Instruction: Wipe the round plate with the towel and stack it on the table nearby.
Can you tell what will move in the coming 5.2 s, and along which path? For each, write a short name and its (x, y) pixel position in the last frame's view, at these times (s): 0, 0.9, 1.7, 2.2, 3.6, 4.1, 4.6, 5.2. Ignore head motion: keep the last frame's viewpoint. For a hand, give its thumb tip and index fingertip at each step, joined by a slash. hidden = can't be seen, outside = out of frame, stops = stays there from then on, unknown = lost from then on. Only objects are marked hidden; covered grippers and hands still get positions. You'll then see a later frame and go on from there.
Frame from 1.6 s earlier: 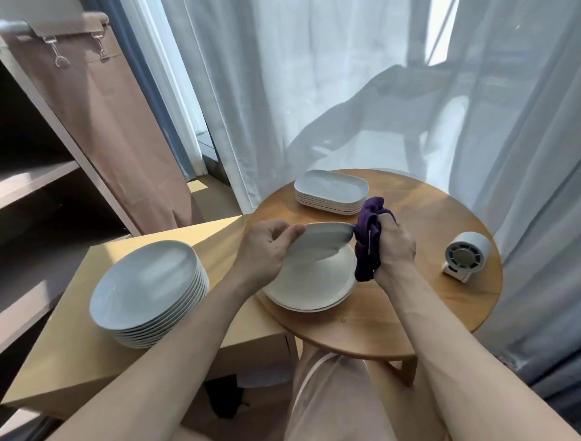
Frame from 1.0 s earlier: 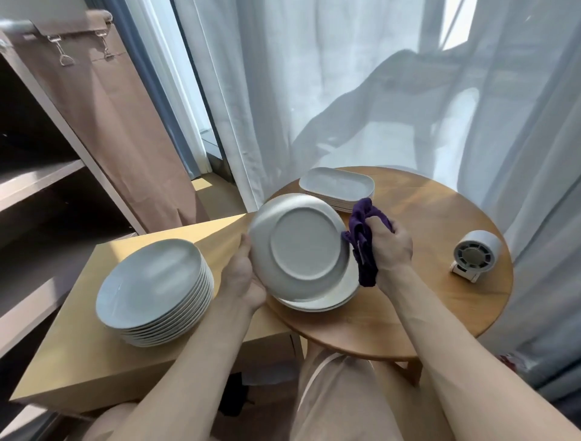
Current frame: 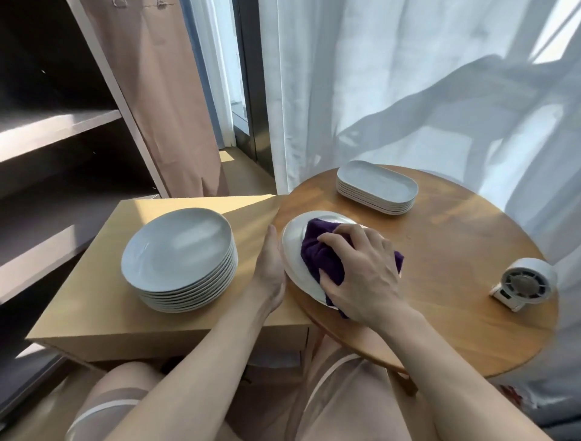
purple towel: (325, 252) (288, 246) (365, 232) (337, 257) (373, 261) (337, 260) (355, 252) (376, 270)
round white plate: (327, 256) (326, 244) (336, 243) (329, 250) (336, 251) (331, 249) (332, 253) (336, 253)
left hand: (270, 226)/(308, 232) (269, 224)/(301, 227) (312, 261)/(308, 257) (308, 265)/(307, 260) (313, 268)/(308, 269) stops
right hand: (321, 275)/(323, 241) (277, 241)/(281, 211) (366, 231)/(368, 207) (336, 262)/(331, 237) (371, 255)/(383, 247) (328, 291)/(337, 248) (351, 267)/(359, 232) (367, 272)/(390, 254)

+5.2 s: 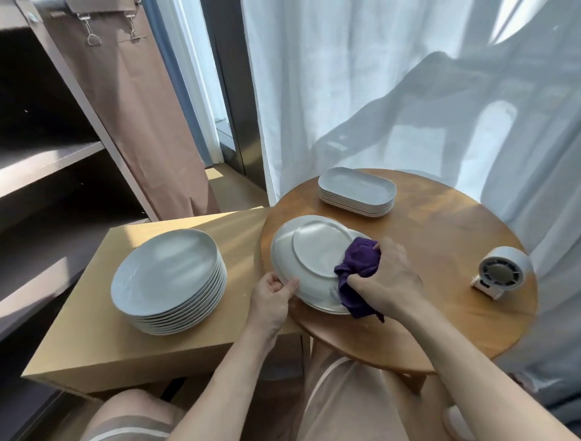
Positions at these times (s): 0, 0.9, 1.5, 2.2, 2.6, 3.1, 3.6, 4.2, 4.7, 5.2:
purple towel: (359, 273) (359, 251) (352, 247) (305, 268) (313, 267) (368, 261) (359, 263) (330, 254) (308, 272) (355, 272)
round white plate: (320, 260) (321, 261) (310, 249) (217, 234) (176, 259) (167, 267) (162, 266) stops
left hand: (298, 278)/(293, 277) (299, 279)/(293, 279) (296, 254)/(288, 247) (181, 277)/(186, 269) (125, 314)/(154, 298) (121, 337)/(154, 312) (198, 307)/(196, 283) (291, 275)/(290, 245) (294, 262)/(291, 245) (291, 268)/(290, 242)
right hand: (349, 276)/(371, 256) (358, 260)/(365, 232) (349, 259)/(359, 227) (307, 287)/(305, 246) (314, 285)/(314, 247) (368, 262)/(370, 238) (356, 270)/(361, 242) (329, 263)/(331, 243) (310, 285)/(302, 270) (359, 282)/(358, 266)

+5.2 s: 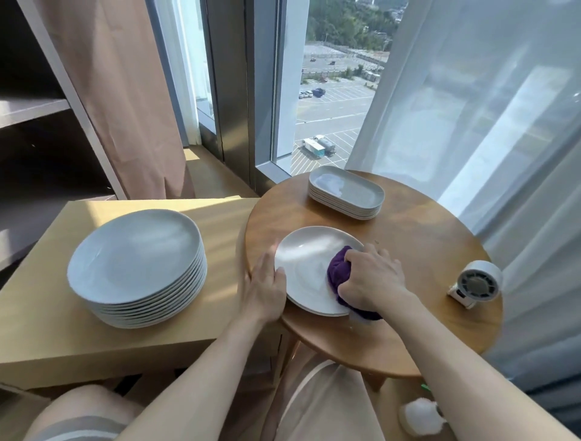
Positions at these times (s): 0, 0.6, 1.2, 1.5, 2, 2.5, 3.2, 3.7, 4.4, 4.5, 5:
purple towel: (343, 275) (311, 244) (304, 282) (335, 279) (332, 249) (296, 261) (337, 265) (298, 255) (337, 274) (341, 260) (301, 253)
right hand: (347, 285)/(346, 269) (299, 259)/(308, 226) (298, 291)/(295, 278) (334, 289)/(337, 278) (321, 263)/(328, 234) (287, 282)/(288, 247) (333, 281)/(338, 254) (291, 268)/(295, 242) (336, 291)/(338, 265) (341, 280)/(346, 256) (294, 266)/(300, 243)

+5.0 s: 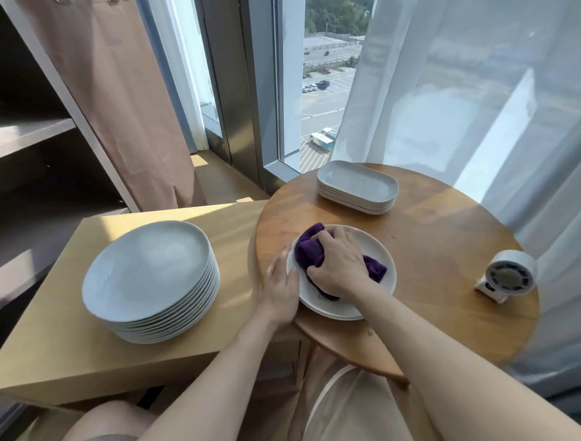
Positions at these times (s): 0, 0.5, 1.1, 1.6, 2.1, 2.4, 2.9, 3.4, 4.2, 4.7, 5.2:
purple towel: (314, 254) (331, 278) (344, 259) (365, 245) (376, 244) (377, 244) (403, 236) (404, 238) (287, 254) (309, 305) (325, 307)
round white plate: (342, 271) (342, 271) (342, 271) (342, 271) (337, 277) (335, 276) (343, 255) (336, 244) (315, 251) (314, 263) (317, 268)
left hand: (292, 265)/(290, 243) (291, 264)/(288, 242) (293, 266)/(284, 243) (333, 317)/(340, 314) (315, 318)/(310, 323) (307, 313)/(300, 318) (314, 270)/(324, 267) (298, 233)/(309, 231) (258, 245)/(295, 242) (292, 266)/(278, 259) (293, 268)/(268, 248)
right hand: (307, 268)/(312, 243) (330, 293)/(328, 265) (340, 274)/(343, 246) (358, 251)/(363, 227) (368, 249)/(374, 226) (369, 247)/(377, 223) (400, 227)/(406, 214) (405, 229)/(406, 221) (282, 289)/(283, 246) (313, 334)/(298, 292) (333, 330)/(311, 295)

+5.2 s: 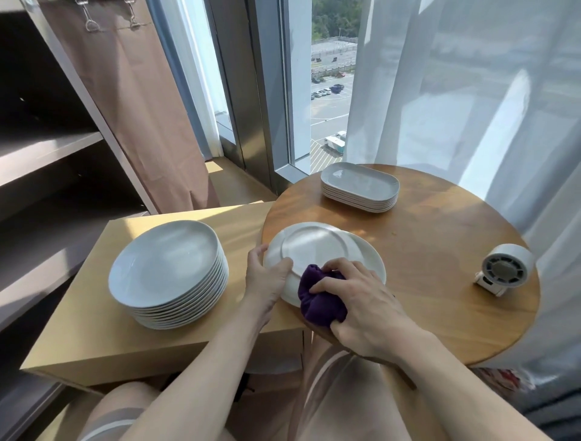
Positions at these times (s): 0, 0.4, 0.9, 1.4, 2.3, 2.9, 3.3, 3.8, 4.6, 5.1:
purple towel: (320, 296) (359, 286) (370, 253) (348, 224) (357, 271) (363, 245) (332, 211) (288, 230) (335, 224) (281, 240)
left hand: (292, 261)/(271, 244) (290, 259)/(273, 247) (303, 255)/(276, 245) (301, 262)/(279, 252) (304, 260)/(276, 238) (307, 265)/(281, 247) (312, 265)/(284, 237) (318, 265)/(292, 229) (312, 257)/(291, 234) (267, 251)/(282, 240)
right hand: (326, 317)/(306, 285) (367, 300)/(345, 273) (369, 246)/(354, 236) (324, 226)/(316, 219) (354, 273)/(344, 253) (358, 221)/(356, 220) (321, 195)/(318, 192) (268, 223)/(273, 203) (316, 207)/(330, 200) (272, 253)/(271, 225)

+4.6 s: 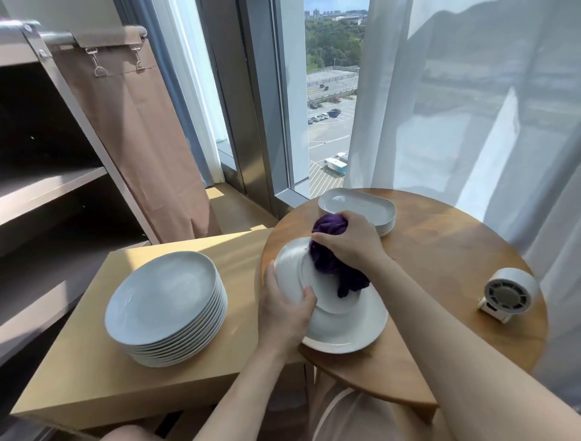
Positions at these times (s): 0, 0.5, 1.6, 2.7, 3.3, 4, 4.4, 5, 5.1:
purple towel: (334, 252) (279, 271) (311, 286) (350, 311) (365, 295) (317, 308) (306, 319) stops
round white plate: (324, 287) (316, 291) (313, 293) (314, 295) (273, 276) (220, 248) (164, 294) stops
left hand: (312, 287)/(290, 264) (266, 282)/(281, 271) (297, 284)/(288, 277) (293, 287)/(284, 279) (249, 275)/(244, 263) (212, 281)/(202, 263) (156, 328)/(173, 307) (176, 329)/(181, 317) (179, 328)/(180, 316)
right hand: (314, 236)/(328, 228) (271, 285)/(270, 256) (303, 282)/(295, 263) (347, 306)/(337, 285) (357, 282)/(358, 265) (313, 314)/(306, 288) (303, 324)/(293, 296) (301, 328)/(292, 301) (302, 328)/(291, 301)

